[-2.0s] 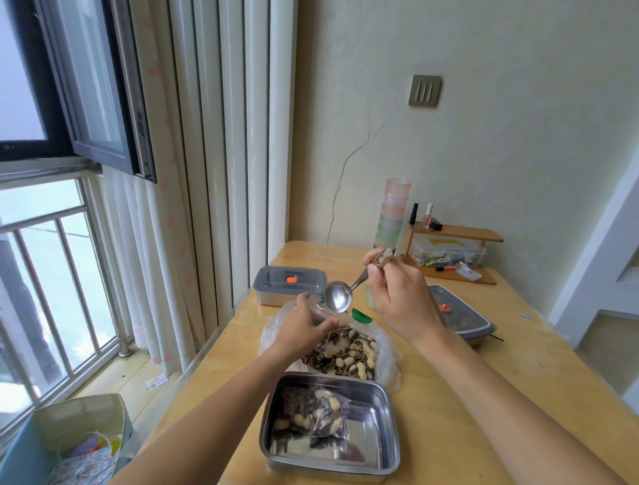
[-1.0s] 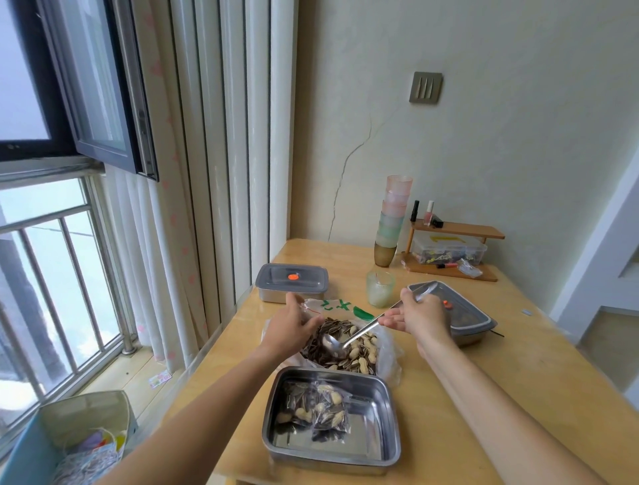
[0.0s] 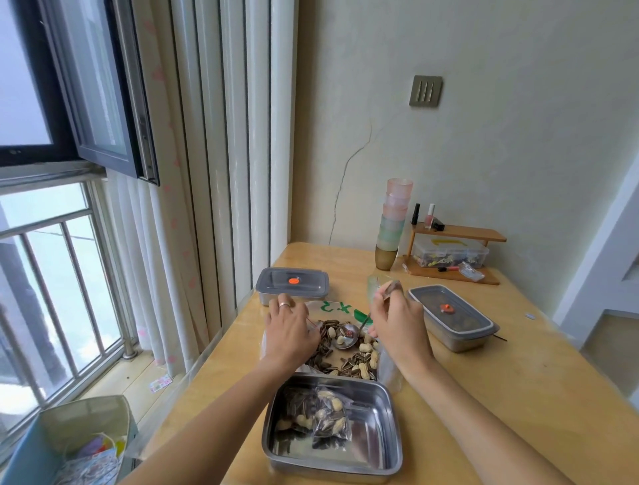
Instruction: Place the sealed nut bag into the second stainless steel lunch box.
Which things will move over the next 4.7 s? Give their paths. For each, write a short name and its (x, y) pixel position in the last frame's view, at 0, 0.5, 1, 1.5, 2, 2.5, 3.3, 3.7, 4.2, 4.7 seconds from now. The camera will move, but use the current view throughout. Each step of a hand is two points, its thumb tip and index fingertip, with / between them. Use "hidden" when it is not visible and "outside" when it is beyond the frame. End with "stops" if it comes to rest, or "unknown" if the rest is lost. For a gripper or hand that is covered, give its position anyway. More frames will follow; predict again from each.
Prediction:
long stainless steel spoon: (366, 320) (368, 311) (379, 323) (387, 319) (397, 317) (390, 308) (351, 287) (346, 285) (374, 292) (371, 334)
small zip bag of nuts and seeds: (313, 333) (318, 334) (323, 335) (325, 335) (321, 332) (325, 335) (330, 327) (324, 324) stops
left hand: (315, 324)/(305, 314) (331, 320)/(322, 316) (340, 339)/(333, 328) (342, 329)/(314, 310) (316, 340)/(313, 325) (344, 348)/(321, 327) (351, 335)/(323, 326) (348, 330)/(327, 321) (340, 330)/(322, 320) (343, 323)/(324, 315)
right hand: (381, 293)/(380, 303) (382, 286)/(381, 297) (404, 307)/(394, 311) (418, 301)/(406, 305) (430, 298)/(417, 305) (419, 283)/(408, 292) (355, 268)/(353, 272) (353, 272)/(352, 273) (403, 261)/(394, 272) (399, 318)/(394, 341)

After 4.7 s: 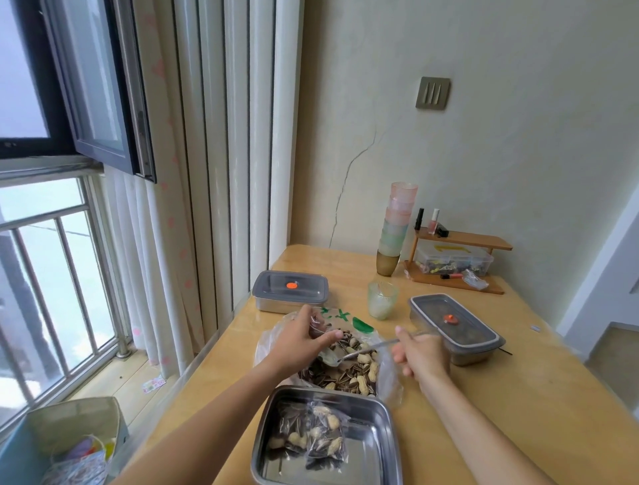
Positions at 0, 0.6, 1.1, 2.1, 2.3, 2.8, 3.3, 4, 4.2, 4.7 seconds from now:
long stainless steel spoon: (371, 348) (367, 322) stops
small zip bag of nuts and seeds: (318, 331) (319, 326) (319, 329) (333, 343) (331, 344) (329, 336) (329, 337) (329, 341) (330, 342) (333, 344)
left hand: (342, 333)/(323, 324) (333, 332)/(326, 320) (336, 335)/(327, 320) (338, 330)/(343, 328) (337, 328)/(339, 334) (330, 318)/(336, 320) (331, 320)/(334, 325) stops
right hand: (401, 328)/(395, 353) (336, 338)/(314, 330) (325, 330)/(322, 332) (346, 329)/(350, 329) (347, 332)/(349, 331) (348, 323)/(346, 327) (347, 325)/(347, 330) (344, 324)/(343, 328) (344, 323)/(343, 328) (347, 327)/(347, 332)

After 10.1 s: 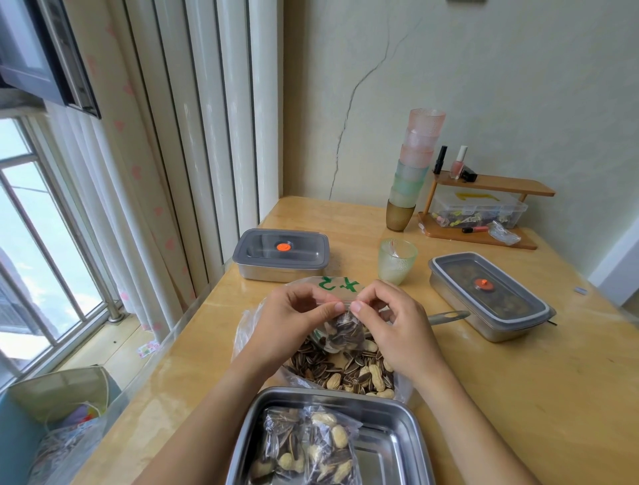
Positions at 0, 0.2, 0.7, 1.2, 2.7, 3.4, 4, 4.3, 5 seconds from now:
small zip bag of nuts and seeds: (340, 326) (343, 313) (349, 311) (349, 315) (378, 475) (372, 454) (377, 451) stops
left hand: (342, 306)/(338, 306) (349, 317)/(341, 278) (346, 322)/(348, 294) (340, 317)/(342, 289) (355, 481)/(354, 425) (338, 470)/(342, 431) (278, 333)/(284, 308) (280, 339)/(291, 304) (287, 342)/(290, 304)
right hand: (354, 304)/(360, 315) (362, 293)/(363, 301) (363, 294)/(361, 292) (336, 335)/(343, 294) outside/(380, 417) (365, 473)/(369, 401) (407, 292)/(405, 297) (412, 246)/(403, 259) (394, 264)/(392, 255)

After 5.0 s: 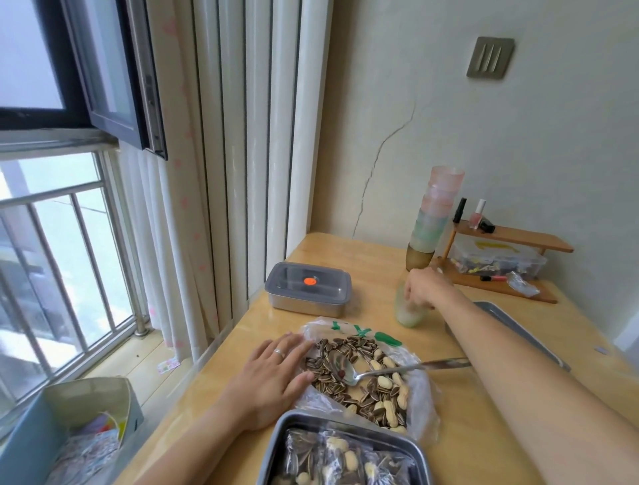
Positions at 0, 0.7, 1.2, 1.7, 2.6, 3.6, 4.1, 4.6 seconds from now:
small empty clear zip bag: hidden (409, 281) (408, 271) (341, 361) (346, 346) (354, 345) (351, 368) (353, 365)
left hand: (310, 370)/(313, 335) (310, 371)/(313, 336) (309, 365)/(315, 338) (325, 331)/(331, 334) (332, 331)/(330, 302) (339, 335)/(338, 345) (358, 367)/(350, 361) (351, 352)/(349, 355)
right hand: (412, 305)/(409, 297) (423, 278)/(412, 282) (418, 268)/(413, 273) (348, 355)/(345, 356) (377, 342)/(380, 330) (402, 322)/(410, 317) (348, 353)/(353, 357) (361, 353)/(362, 356)

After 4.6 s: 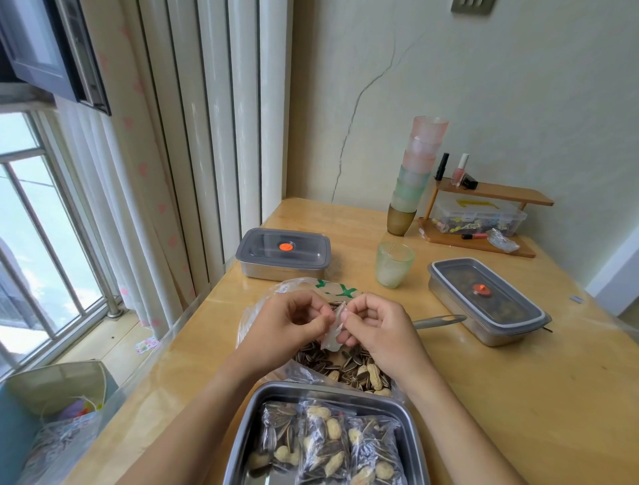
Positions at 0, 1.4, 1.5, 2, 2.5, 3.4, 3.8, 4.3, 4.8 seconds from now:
long stainless steel spoon: (393, 328) (393, 328) (393, 328) (393, 328) (393, 328) (393, 328) (393, 328) (378, 322) (416, 334)
small empty clear zip bag: (333, 330) (335, 327) (335, 330) (334, 321) (328, 318) (311, 310) (284, 302) (270, 293) (347, 295)
left hand: (332, 318)/(329, 321) (324, 324)/(324, 323) (331, 324)/(330, 324) (319, 316)/(315, 309) (347, 345)/(339, 294) (327, 317)/(318, 309) (300, 304)/(288, 289) (287, 296)/(281, 304) (357, 303)/(347, 298)
right hand: (342, 318)/(343, 321) (342, 324)/(352, 331) (343, 317)/(348, 325) (347, 319)/(349, 316) (345, 309)/(336, 307) (405, 280)/(395, 284) (427, 335)/(425, 348) (411, 288)/(401, 292) (443, 298)/(439, 318)

